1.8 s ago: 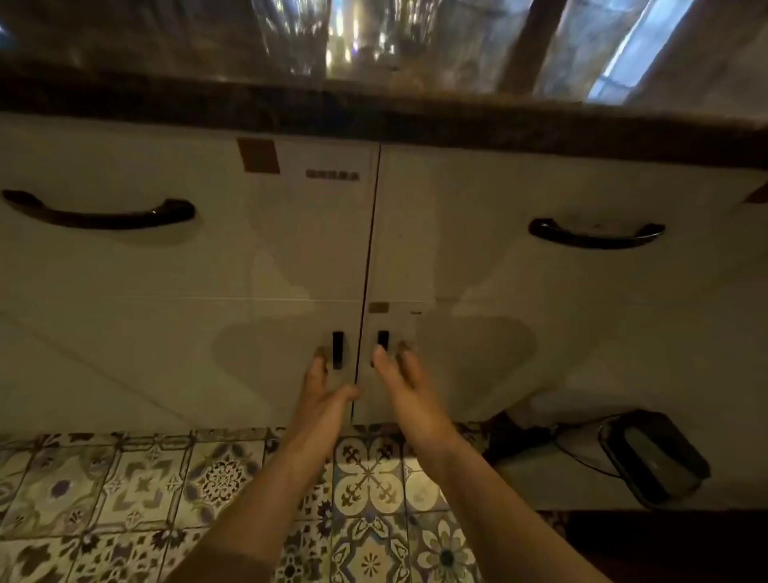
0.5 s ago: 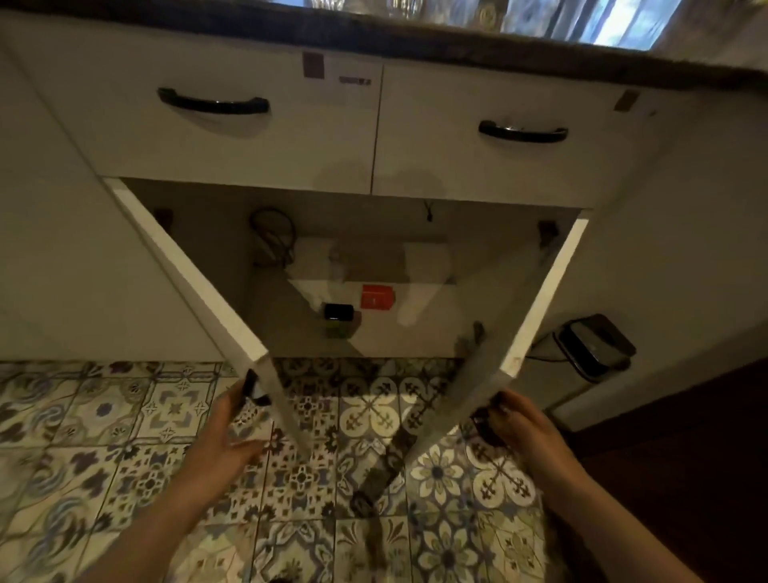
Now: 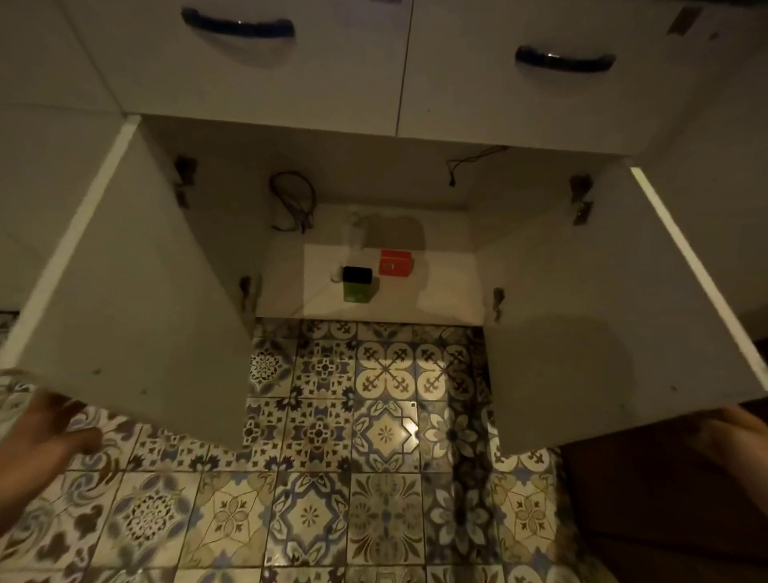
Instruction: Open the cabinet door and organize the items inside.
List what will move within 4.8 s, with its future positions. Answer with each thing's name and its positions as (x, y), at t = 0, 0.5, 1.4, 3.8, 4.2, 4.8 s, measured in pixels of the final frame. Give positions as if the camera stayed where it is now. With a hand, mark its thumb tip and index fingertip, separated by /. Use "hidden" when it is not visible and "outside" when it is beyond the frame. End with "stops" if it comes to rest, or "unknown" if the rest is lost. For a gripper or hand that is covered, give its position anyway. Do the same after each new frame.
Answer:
white cabinet door: (218, 281) (206, 294) stops
green tin with black lid: (356, 284) (356, 284) (356, 284) (288, 246) (281, 241) (276, 234)
small red box: (396, 263) (396, 263) (396, 263) hidden (294, 270) (273, 264)
right hand: (767, 467)/(751, 431) (504, 464)/(521, 441) (377, 308)/(396, 283) unknown

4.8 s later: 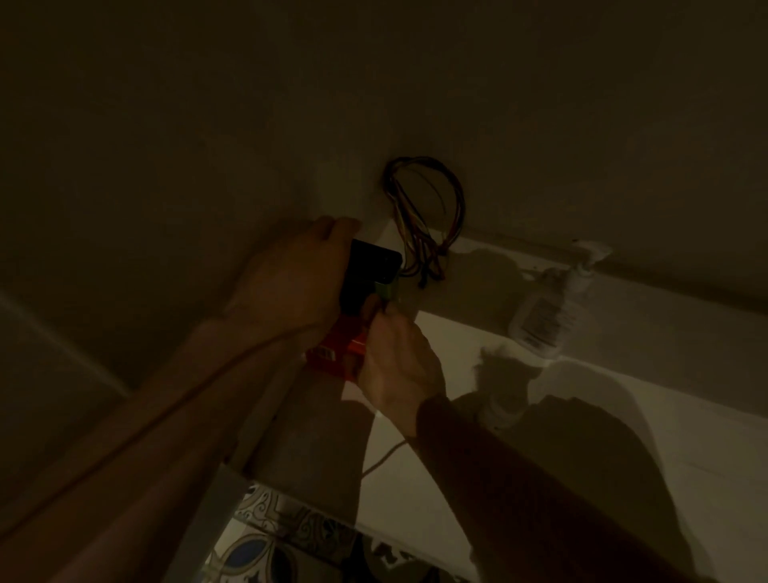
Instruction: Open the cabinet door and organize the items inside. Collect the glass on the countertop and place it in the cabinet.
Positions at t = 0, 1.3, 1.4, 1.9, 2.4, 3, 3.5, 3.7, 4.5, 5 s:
small red box: (340, 349) (361, 338) stops
white pump bottle: (551, 310) (507, 349) (502, 353) (341, 353) (316, 343) (318, 360) stops

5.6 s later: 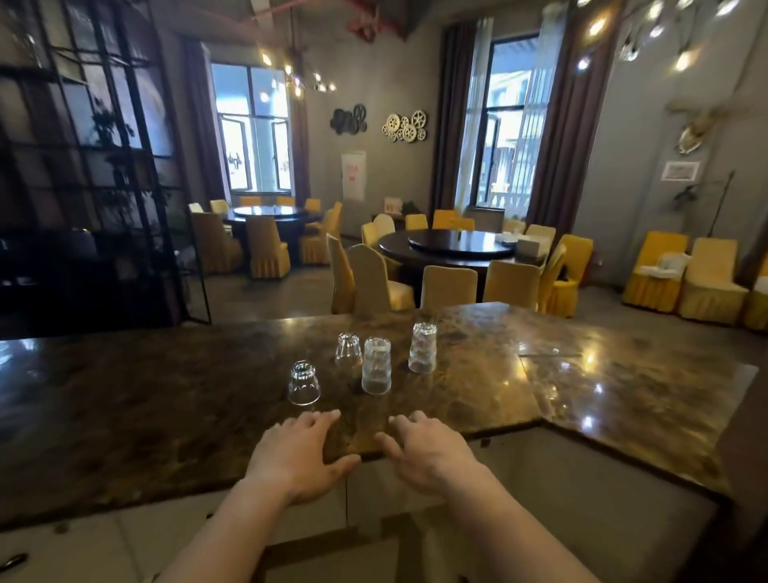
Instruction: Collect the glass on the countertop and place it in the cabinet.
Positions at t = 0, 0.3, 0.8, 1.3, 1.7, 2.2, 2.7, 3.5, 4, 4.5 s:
short clear glass: (304, 382) (304, 382) (304, 382) (314, 372) (321, 359) (337, 382) (339, 388) stops
short clear glass: (348, 351) (348, 351) (348, 351) (348, 351) (348, 351) (348, 351) (348, 351) (362, 321) (387, 332) (391, 329)
left hand: (360, 453)/(339, 400) (367, 393)/(349, 349) (316, 391)/(334, 344) (316, 373)/(321, 352) (335, 362)/(316, 339) (361, 379)/(336, 353) (320, 343)/(327, 312) (371, 314)/(351, 317) (394, 341)/(383, 321) (396, 343)/(386, 315)
right hand: (378, 432)/(391, 419) (389, 383)/(391, 357) (363, 368)/(346, 346) (376, 344)/(376, 336) (362, 358)/(379, 339) (368, 371)/(383, 352) (418, 332)/(410, 307) (432, 328)/(441, 350) (421, 362)/(433, 344) (435, 370)/(444, 345)

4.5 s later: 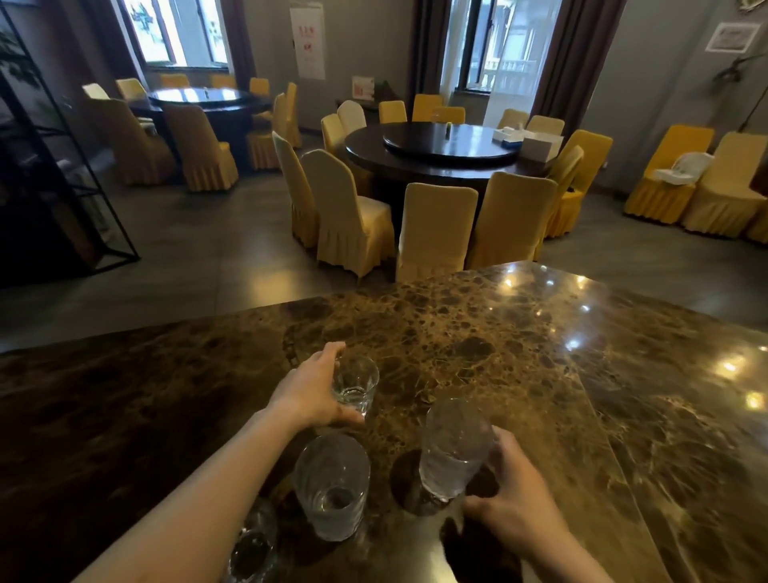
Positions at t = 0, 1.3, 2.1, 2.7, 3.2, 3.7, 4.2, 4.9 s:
short clear glass: (250, 541) (202, 573) (193, 580) outside stops
short clear glass: (354, 385) (175, 454) (147, 451) (147, 451) (147, 451) (147, 451) (147, 451) (175, 451)
tall textured glass: (332, 486) (332, 486) (332, 486) (304, 408) (317, 397) (319, 397) (293, 418) (308, 395)
tall textured glass: (454, 448) (454, 448) (437, 453) (376, 512) (296, 524) (306, 519) (308, 529) (308, 529)
left hand: (366, 416)/(346, 342) outside/(207, 499) (331, 543)/(322, 392) (312, 429)/(310, 353) (322, 417)/(318, 351) (326, 418)/(319, 346) (156, 575)/(148, 477) outside/(201, 491)
right hand: (453, 504)/(467, 428) (198, 465)/(158, 418) (410, 467)/(398, 382) (369, 565)/(342, 432) (289, 566)/(276, 451) (306, 559)/(277, 449) (228, 459)/(224, 383) (203, 454)/(150, 420)

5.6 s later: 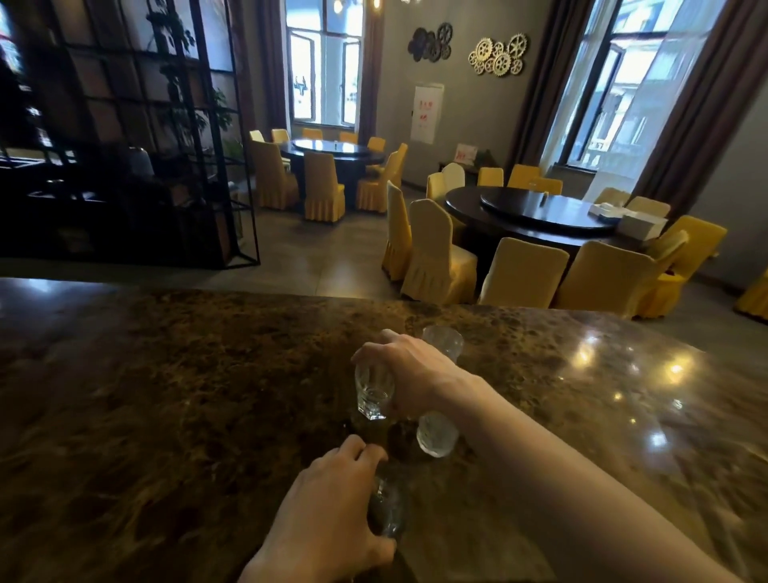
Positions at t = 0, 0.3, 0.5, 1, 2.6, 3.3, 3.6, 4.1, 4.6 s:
short clear glass: (382, 507) outside outside outside hidden hidden hidden outside outside
short clear glass: (374, 388) (454, 567) outside outside hidden hidden hidden hidden outside
left hand: (408, 532)/(396, 440) outside outside outside unknown
right hand: (386, 408)/(356, 353) outside/(419, 504) outside outside unknown

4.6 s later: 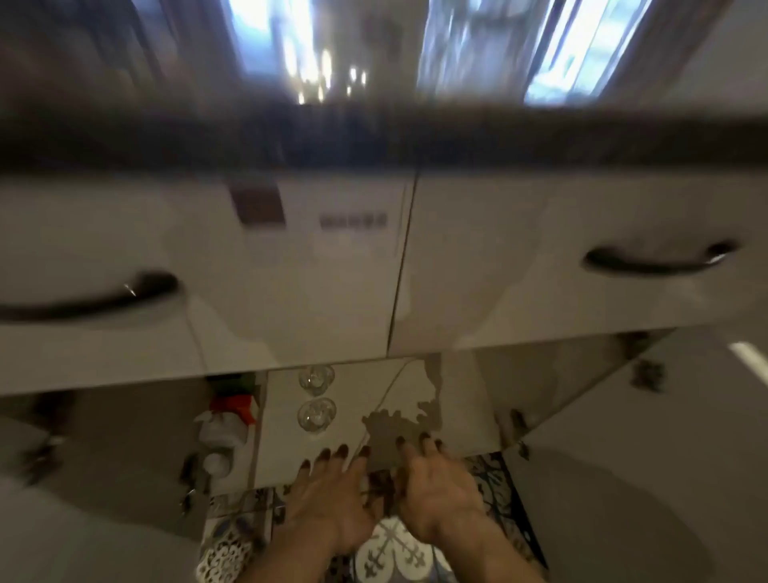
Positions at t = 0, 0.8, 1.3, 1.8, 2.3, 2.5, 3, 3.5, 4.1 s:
tall textured glass: outside outside outside outside outside outside hidden hidden (452, 500)
tall textured glass: outside outside outside outside outside outside hidden hidden (351, 532)

